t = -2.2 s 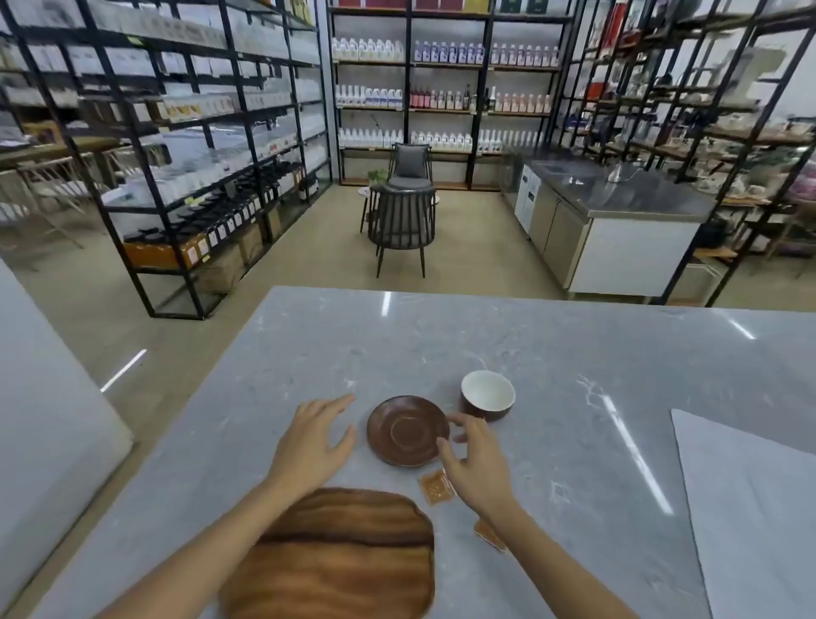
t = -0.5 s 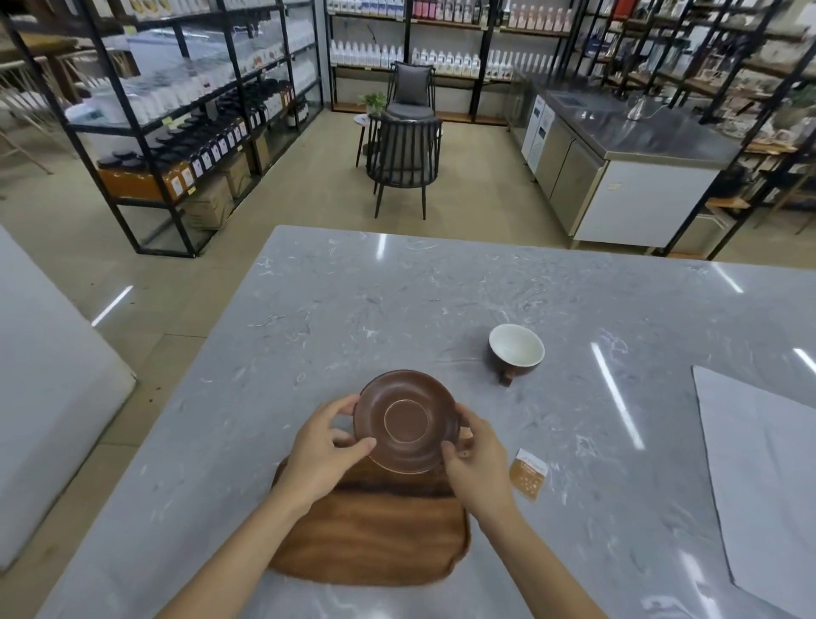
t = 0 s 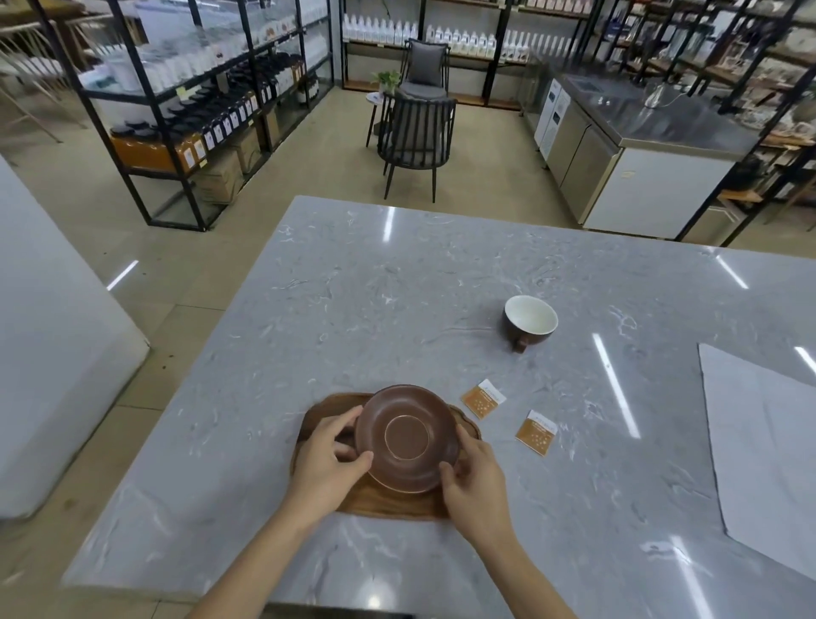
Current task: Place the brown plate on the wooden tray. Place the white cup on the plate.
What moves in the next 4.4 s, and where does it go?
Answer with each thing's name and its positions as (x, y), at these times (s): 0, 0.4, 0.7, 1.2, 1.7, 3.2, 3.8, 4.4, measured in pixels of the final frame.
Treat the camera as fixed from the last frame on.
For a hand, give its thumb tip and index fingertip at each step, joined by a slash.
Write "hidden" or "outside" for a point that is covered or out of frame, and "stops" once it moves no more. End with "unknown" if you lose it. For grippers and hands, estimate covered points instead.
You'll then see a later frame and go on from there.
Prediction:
brown plate: (407, 438) (403, 451) (403, 451) (403, 449) (404, 449) (399, 461) stops
left hand: (372, 454)/(364, 403) (366, 468)/(354, 421) (397, 502)/(360, 437) (396, 499)/(354, 434) (395, 498)/(351, 431) (406, 378)/(404, 351) (516, 322)/(498, 292) (518, 326)/(516, 298)
right hand: (448, 467)/(453, 418) (439, 481)/(452, 443) (406, 504)/(439, 456) (406, 504)/(434, 457) (405, 502)/(435, 456) (496, 425)/(494, 410) (529, 340)/(516, 346) (522, 345)/(508, 349)

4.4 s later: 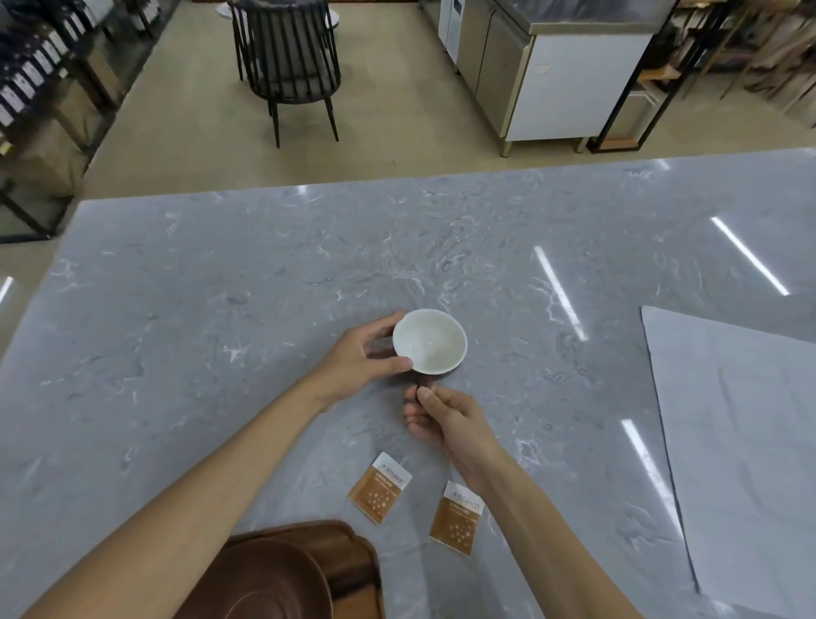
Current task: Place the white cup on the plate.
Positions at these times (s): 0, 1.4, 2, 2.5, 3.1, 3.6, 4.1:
white and brown cup: (430, 343) (247, 592) outside outside outside outside outside
left hand: (410, 367)/(405, 317) outside/(211, 532) outside outside/(165, 618) outside outside outside
right hand: (420, 391)/(403, 399) outside outside outside outside/(277, 615) outside/(276, 615) outside/(439, 614)

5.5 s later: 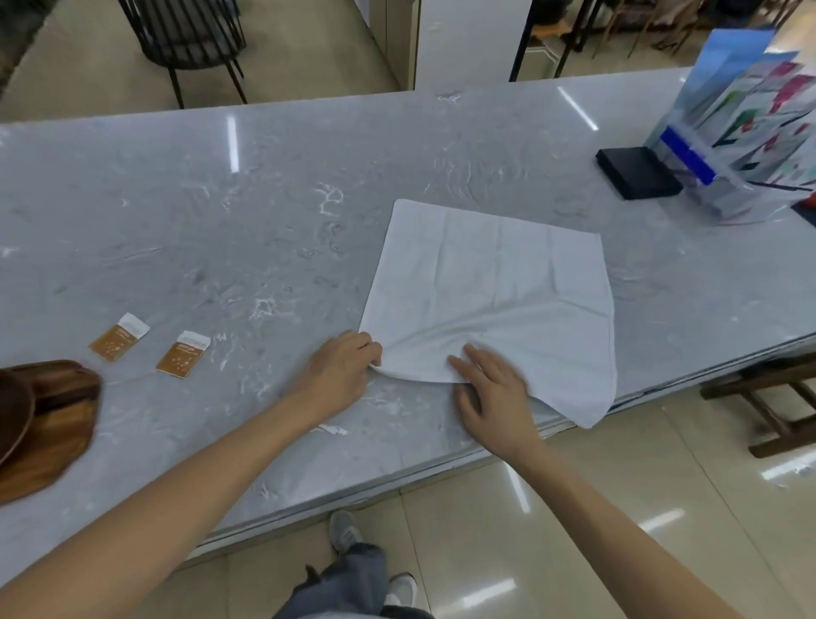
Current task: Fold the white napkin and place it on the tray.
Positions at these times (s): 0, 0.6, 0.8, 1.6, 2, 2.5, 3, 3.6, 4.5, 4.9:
white napkin: (495, 300) (386, 271) (370, 273) (362, 137) outside (517, 596) (395, 418) (387, 396) (406, 398) (441, 434)
left hand: (347, 373)/(365, 368) (263, 340)/(265, 345) (220, 276)/(216, 291) outside (118, 492)/(139, 480) (181, 496)/(196, 483) (237, 406)/(233, 378) (237, 392)/(231, 394) (205, 377)/(177, 402) (214, 409)/(212, 401)
right hand: (464, 389)/(455, 361) (466, 345)/(454, 322) (485, 263)/(483, 264) outside (634, 307)/(625, 304) (566, 341)/(555, 339) (473, 319)/(468, 296) (468, 314)/(476, 309) (499, 272)/(494, 267) (528, 262)/(524, 254)

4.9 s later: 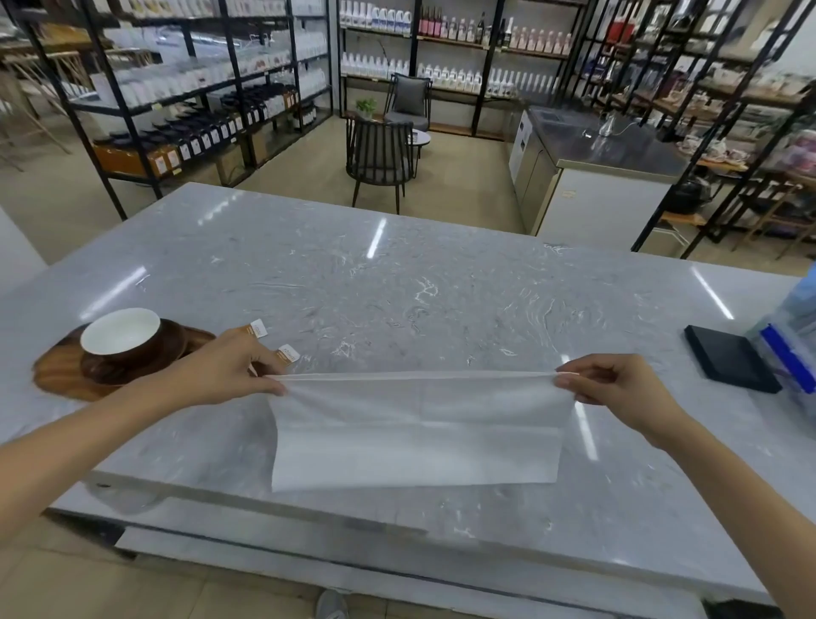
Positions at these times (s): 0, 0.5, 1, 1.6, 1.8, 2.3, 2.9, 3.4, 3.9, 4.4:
white napkin: (418, 429) (436, 437) (444, 444) (427, 426) (429, 424) (424, 422) (424, 418) (426, 420) (419, 431) (422, 440)
left hand: (284, 393)/(286, 387) (263, 382)/(265, 372) (271, 374)/(288, 372) (327, 356)/(330, 356) (337, 357)/(339, 356) (334, 354)/(334, 347) (378, 422)/(378, 391) (352, 419)/(342, 387) (353, 459)/(333, 420) (317, 549)/(342, 474)
right hand: (561, 381)/(560, 373) (630, 392)/(615, 374) (642, 433)/(635, 412) (548, 384)/(544, 383) (537, 383)/(536, 382) (536, 389)/(535, 387) (412, 424)/(415, 395) (526, 443)/(541, 421) (508, 455)/(510, 426) (373, 566)/(374, 512)

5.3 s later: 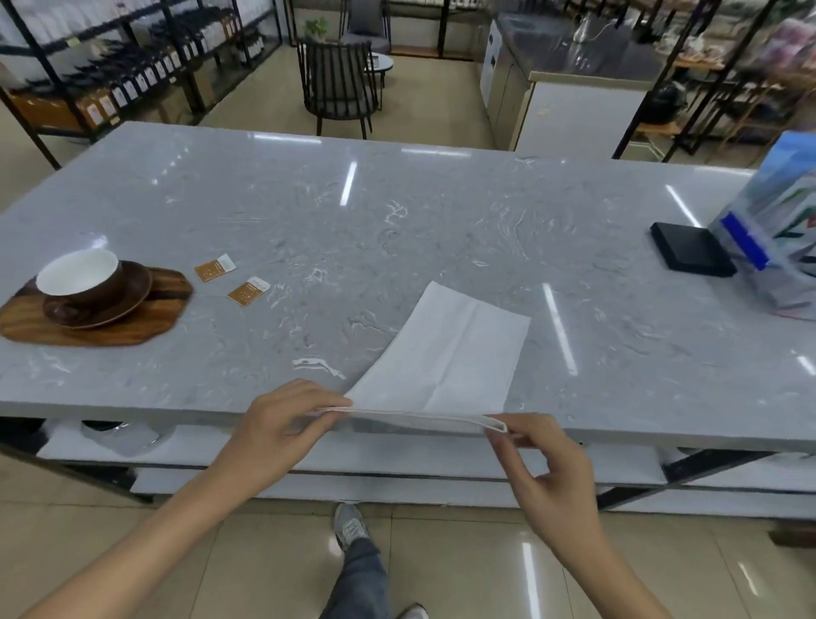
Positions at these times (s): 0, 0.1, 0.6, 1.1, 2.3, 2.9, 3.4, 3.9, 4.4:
white napkin: (440, 364) (456, 366) (478, 339) (462, 357) (467, 347) (470, 354) (462, 359) (473, 349) (463, 299)
left hand: (337, 415)/(350, 406) (359, 413)/(365, 405) (414, 311)/(413, 304) (430, 293)/(427, 296) (454, 350)/(449, 321) (455, 345)/(448, 323) (510, 314)/(536, 327) (510, 303)/(519, 307) (435, 247)/(439, 247)
right hand: (492, 432)/(487, 420) (524, 438)/(517, 429) (568, 347)/(558, 349) (528, 319)/(527, 317) (485, 356)/(506, 332) (512, 398)/(532, 383) (515, 405)/(522, 417) (532, 392)/(539, 404) (535, 276)/(529, 280)

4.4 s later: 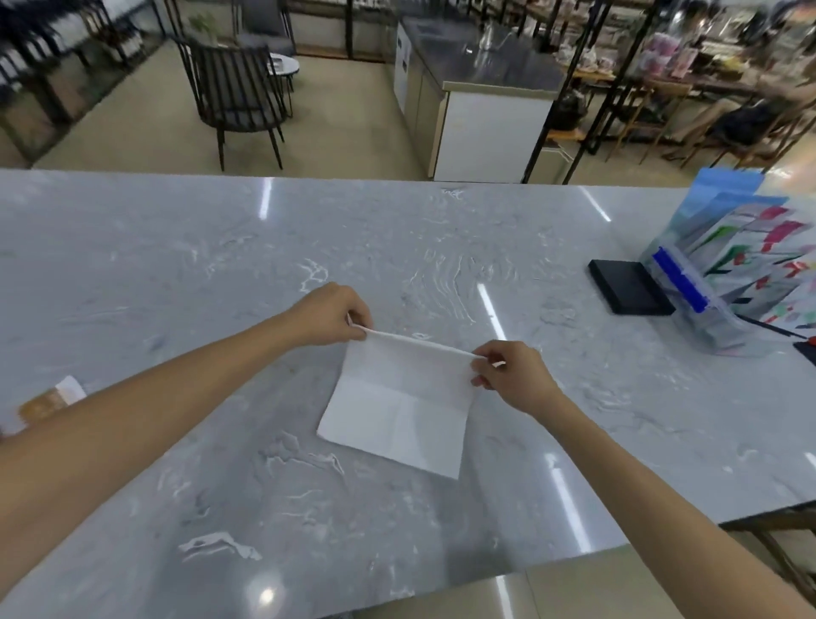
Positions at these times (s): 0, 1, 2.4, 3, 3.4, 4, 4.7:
white napkin: (402, 400) (390, 421) (379, 424) (366, 467) (378, 481) (378, 477) (377, 515)
left hand: (358, 336)/(364, 335) (326, 448)/(328, 440) (363, 429)/(330, 378) (334, 493)/(290, 498) (352, 530)/(327, 540) (356, 425)/(356, 401) (341, 506)/(355, 476)
right hand: (482, 361)/(475, 366) (452, 461)/(450, 451) (405, 426)/(423, 382) (422, 433)/(435, 409) (406, 415)/(410, 387) (399, 413)/(404, 405) (409, 502)/(403, 481)

